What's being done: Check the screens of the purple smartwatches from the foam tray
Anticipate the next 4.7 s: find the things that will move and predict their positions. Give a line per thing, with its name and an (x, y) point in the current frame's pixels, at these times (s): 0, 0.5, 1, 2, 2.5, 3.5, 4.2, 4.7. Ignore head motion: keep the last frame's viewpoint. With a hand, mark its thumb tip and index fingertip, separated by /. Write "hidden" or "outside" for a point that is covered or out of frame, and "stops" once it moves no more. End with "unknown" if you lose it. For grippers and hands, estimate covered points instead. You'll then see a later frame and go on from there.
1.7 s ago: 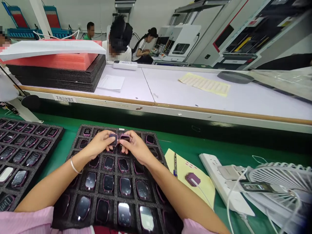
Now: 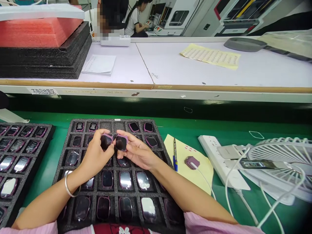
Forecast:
purple smartwatch: (106, 141) (105, 141) (105, 143) (106, 143) (106, 144) (107, 140) (111, 139) (113, 141)
right hand: (127, 147)/(117, 133) (128, 146)/(117, 135) (129, 147)/(118, 136) (130, 148)/(117, 137) (131, 150)/(118, 138) (127, 138)/(117, 131) (124, 143)/(121, 133) (123, 143)/(121, 134)

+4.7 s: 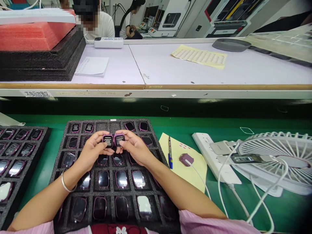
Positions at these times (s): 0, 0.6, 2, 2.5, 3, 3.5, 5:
right hand: (118, 143)/(116, 133) (117, 145)/(115, 135) (116, 143)/(115, 136) (118, 144)/(115, 135) (120, 149)/(115, 135) stops

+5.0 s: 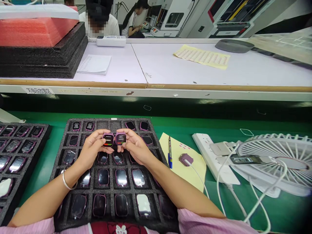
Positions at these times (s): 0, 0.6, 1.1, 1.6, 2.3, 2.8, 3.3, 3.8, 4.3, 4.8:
purple smartwatch: (108, 140) (108, 140) (107, 142) (104, 146) (106, 135) (108, 135) (109, 136) stops
purple smartwatch: (121, 138) (120, 138) (118, 144) (153, 227) (124, 133) (125, 133) (124, 135) stops
right hand: (122, 146)/(117, 132) (122, 145)/(117, 132) (121, 158)/(115, 133) outside/(143, 205) (123, 137)/(120, 125) (124, 137)/(121, 126) (124, 134)/(120, 128) (123, 139)/(120, 129) (122, 140)/(119, 129) (122, 137)/(119, 129)

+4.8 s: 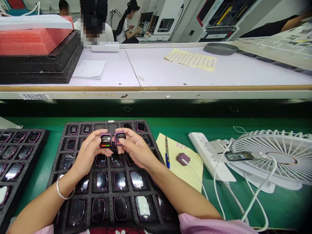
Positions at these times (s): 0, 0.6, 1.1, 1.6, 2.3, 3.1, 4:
purple smartwatch: (120, 138) (120, 138) (137, 219) (145, 218) (120, 145) (120, 143) (125, 146)
left hand: (102, 136)/(107, 131) (101, 135)/(106, 131) (105, 137)/(107, 130) (110, 142)/(110, 132) (109, 142)/(109, 132) (104, 135)/(108, 134) (103, 133)/(108, 136)
right hand: (118, 139)/(116, 131) (119, 144)/(116, 130) outside/(124, 226) (140, 227)/(124, 208) (115, 152)/(114, 135) (129, 149)/(114, 134) (133, 156)/(118, 133)

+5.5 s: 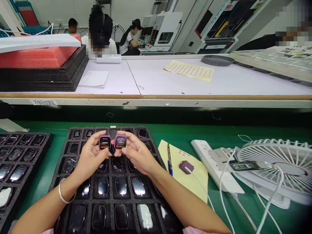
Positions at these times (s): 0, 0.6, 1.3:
left hand: (110, 149)/(105, 132) (109, 149)/(108, 136) (109, 148)/(110, 138)

